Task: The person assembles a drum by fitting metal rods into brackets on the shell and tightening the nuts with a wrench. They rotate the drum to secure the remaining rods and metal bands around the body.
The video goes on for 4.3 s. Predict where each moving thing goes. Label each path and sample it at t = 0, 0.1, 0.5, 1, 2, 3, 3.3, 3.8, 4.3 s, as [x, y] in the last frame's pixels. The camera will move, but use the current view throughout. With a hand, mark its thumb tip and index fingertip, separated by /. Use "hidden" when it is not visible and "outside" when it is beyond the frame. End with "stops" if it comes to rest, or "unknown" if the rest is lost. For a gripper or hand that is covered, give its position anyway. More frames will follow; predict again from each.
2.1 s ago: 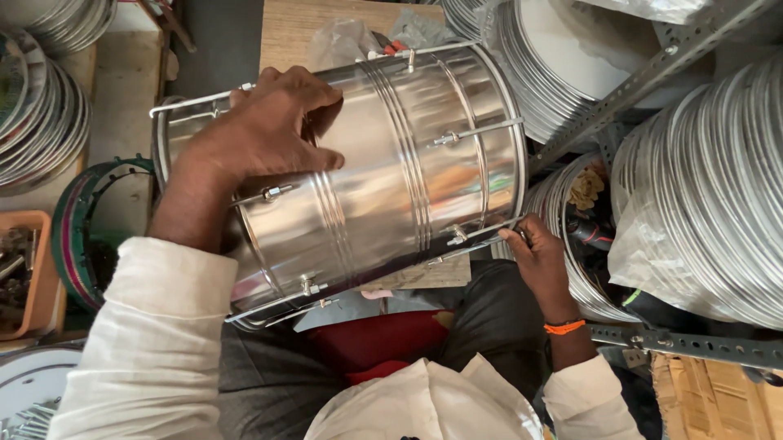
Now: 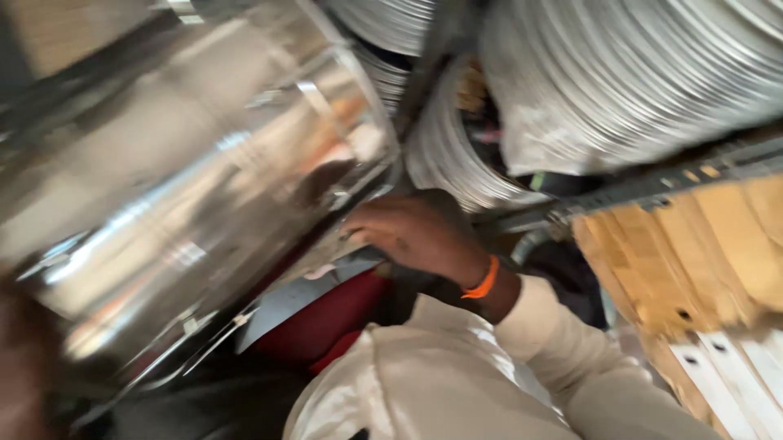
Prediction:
shiny steel drum: hidden [174, 195] [146, 193] [136, 195] [140, 197] [160, 199] [160, 199] [160, 199] [148, 190]
small open-ended wrench: hidden hidden [155, 157] [140, 161] [157, 169] [238, 287] [282, 260] [269, 209] [187, 115]
right hand: [361, 244]/[351, 231] [340, 223]/[319, 208] [164, 158]/[160, 141] [161, 150]/[147, 146] [175, 151]/[157, 148] [247, 269]/[228, 279] [268, 293]/[240, 298] [288, 247]/[284, 241] [189, 152]/[182, 139]

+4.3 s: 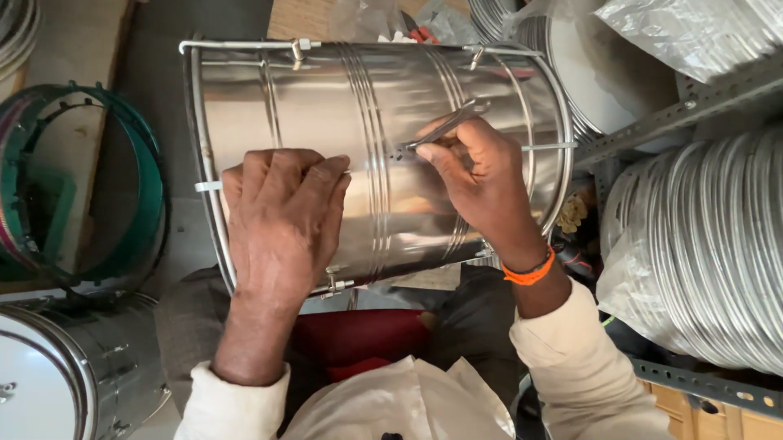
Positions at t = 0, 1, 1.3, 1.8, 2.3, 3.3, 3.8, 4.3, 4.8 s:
small open-ended wrench: [445, 125] [445, 135] [444, 129] [448, 142] [444, 123] [542, 105] [497, 151] [445, 132] [423, 132]
right hand: [423, 151]/[426, 138] [411, 150]/[415, 141] [414, 147]/[415, 139] [414, 149]/[413, 141] [413, 139]/[415, 130] [494, 120]/[490, 116] [470, 158]/[450, 149] [421, 146]/[412, 138] [406, 150]/[404, 144]

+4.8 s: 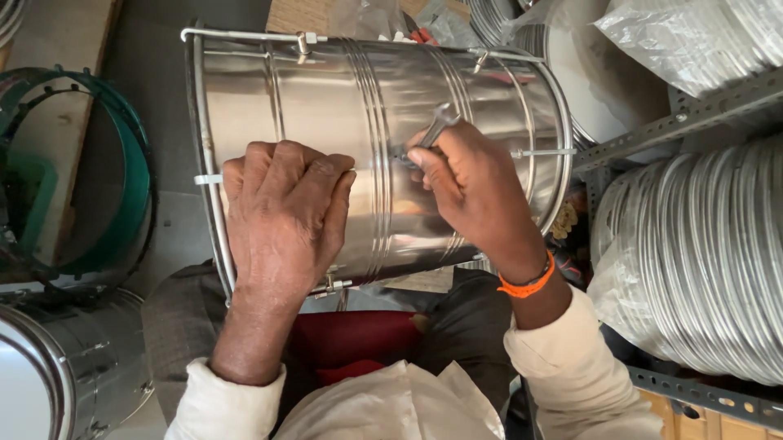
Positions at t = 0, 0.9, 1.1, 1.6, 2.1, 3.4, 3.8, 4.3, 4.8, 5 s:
shiny steel drum: [379, 159] [379, 167] [381, 169] [386, 179] [399, 177] [400, 171] [402, 170] [398, 170] [395, 176] [395, 176]
small open-ended wrench: [431, 134] [423, 127] [422, 146] [449, 188] [564, 255] [561, 265] [559, 266] [562, 272] [577, 273] [574, 275]
left hand: [349, 177]/[347, 162] [348, 180]/[344, 167] [346, 182]/[344, 168] [349, 181]/[348, 168] [379, 192]/[375, 162] [412, 193]/[393, 175] [404, 189]/[392, 169] [383, 189]/[394, 149] [309, 234]/[329, 210] [162, 282]/[144, 268]
right hand: [414, 152]/[411, 145] [411, 148]/[411, 141] [407, 163]/[410, 154] [448, 200]/[444, 190] [543, 265]/[537, 259] [539, 273]/[531, 267] [538, 275]/[530, 270] [543, 280]/[534, 275] [561, 281]/[548, 281] [557, 279]/[546, 276]

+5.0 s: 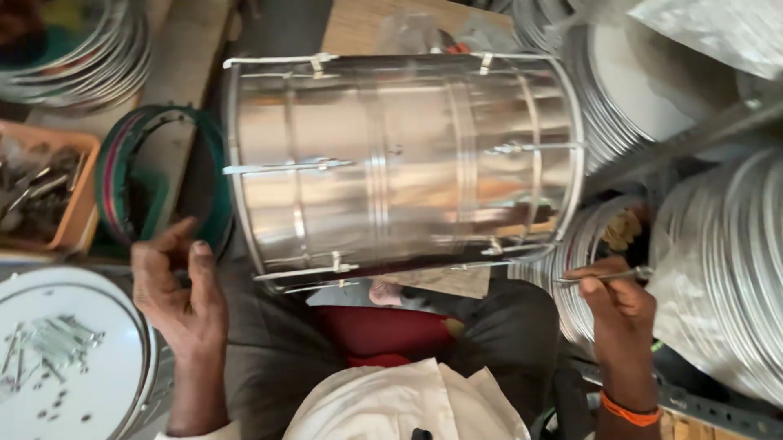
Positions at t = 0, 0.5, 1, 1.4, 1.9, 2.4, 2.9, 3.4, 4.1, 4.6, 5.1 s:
shiny steel drum: [401, 165] [401, 165] [410, 164] [402, 158] [398, 159] [389, 154] [381, 149] [385, 150] [388, 158] stops
small open-ended wrench: [604, 276] [631, 254] [585, 258] [602, 220] [686, 201] [439, 178] [377, 162] [349, 158] [404, 278] [384, 247] [393, 212]
left hand: [205, 243]/[196, 233] [282, 282]/[261, 283] [285, 279]/[266, 286] [263, 235]/[246, 253] [256, 167]/[230, 159] [291, 176]/[289, 132] [290, 168]/[287, 129] [293, 171]/[294, 137] [381, 265]/[383, 249] [335, 236]/[345, 242] [330, 228]/[339, 218]
right hand: [584, 279]/[573, 276] [626, 250]/[623, 239] [571, 247]/[575, 235] [581, 205]/[590, 198] [666, 168]/[649, 161] [458, 158]/[466, 139] [380, 160]/[385, 148] [363, 159]/[351, 154] [396, 289]/[387, 209] [421, 300]/[425, 234] [407, 201]/[421, 179]

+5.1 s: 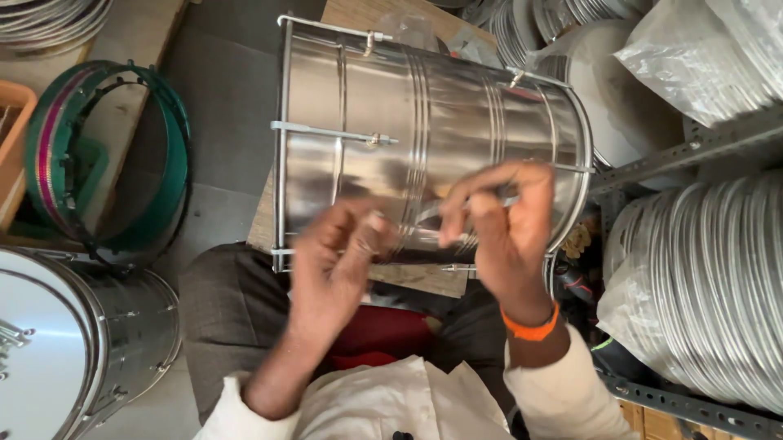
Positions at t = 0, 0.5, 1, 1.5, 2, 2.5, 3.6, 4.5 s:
shiny steel drum: [431, 153] [424, 145] [432, 146] [431, 146] [416, 156] [425, 166] [424, 169] [429, 146]
small open-ended wrench: [459, 208] [415, 155] [387, 166] [378, 152] [395, 92] hidden hidden [426, 150]
left hand: [377, 221]/[383, 211] [367, 155]/[369, 120] [371, 158]/[373, 115] [363, 156]/[367, 118] [347, 158]/[360, 118] [289, 288]/[267, 283] [293, 178]/[273, 206] [260, 160]/[268, 145]
right hand: [482, 198]/[488, 178] [417, 162]/[422, 149] [367, 221]/[375, 206] [379, 151]/[383, 141] [415, 15]/[403, 28] [562, 300]/[562, 283] [588, 219]/[587, 214] [429, 148]/[434, 139]

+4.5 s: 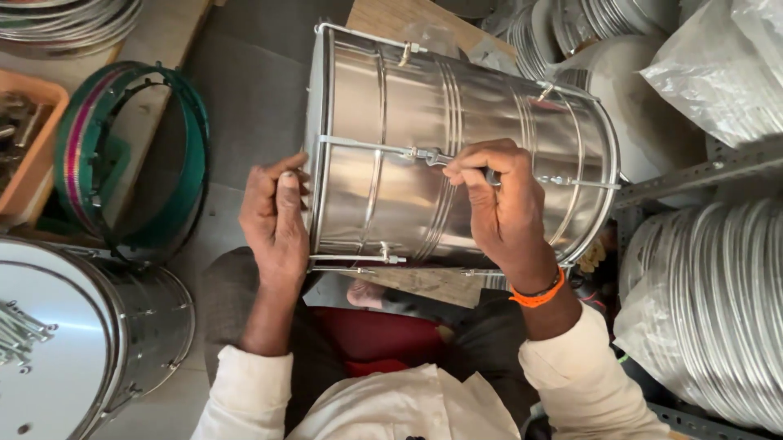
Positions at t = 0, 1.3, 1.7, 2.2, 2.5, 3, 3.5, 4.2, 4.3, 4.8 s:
shiny steel drum: [459, 159] [460, 162] [460, 161] [458, 155] [463, 161] [461, 176] stops
small open-ended wrench: [462, 167] [485, 149] [453, 177] [432, 155] [429, 109] [628, 238] [586, 308] [565, 320] [551, 327] [538, 309]
left hand: [295, 171]/[302, 156] [371, 169]/[380, 139] [370, 168]/[378, 138] [369, 163]/[378, 130] [370, 174]/[382, 132] [456, 308]/[464, 301] [590, 425]/[585, 412] outside [488, 435]/[478, 419] [349, 313]/[338, 344]
right hand: [466, 165]/[472, 156] [503, 125]/[498, 89] [457, 192]/[464, 177] [431, 160]/[434, 147] [423, 51]/[413, 54] [633, 235]/[621, 222] [576, 306]/[557, 310] [553, 317]/[540, 319] [541, 323]/[531, 322] [529, 308]/[522, 306]

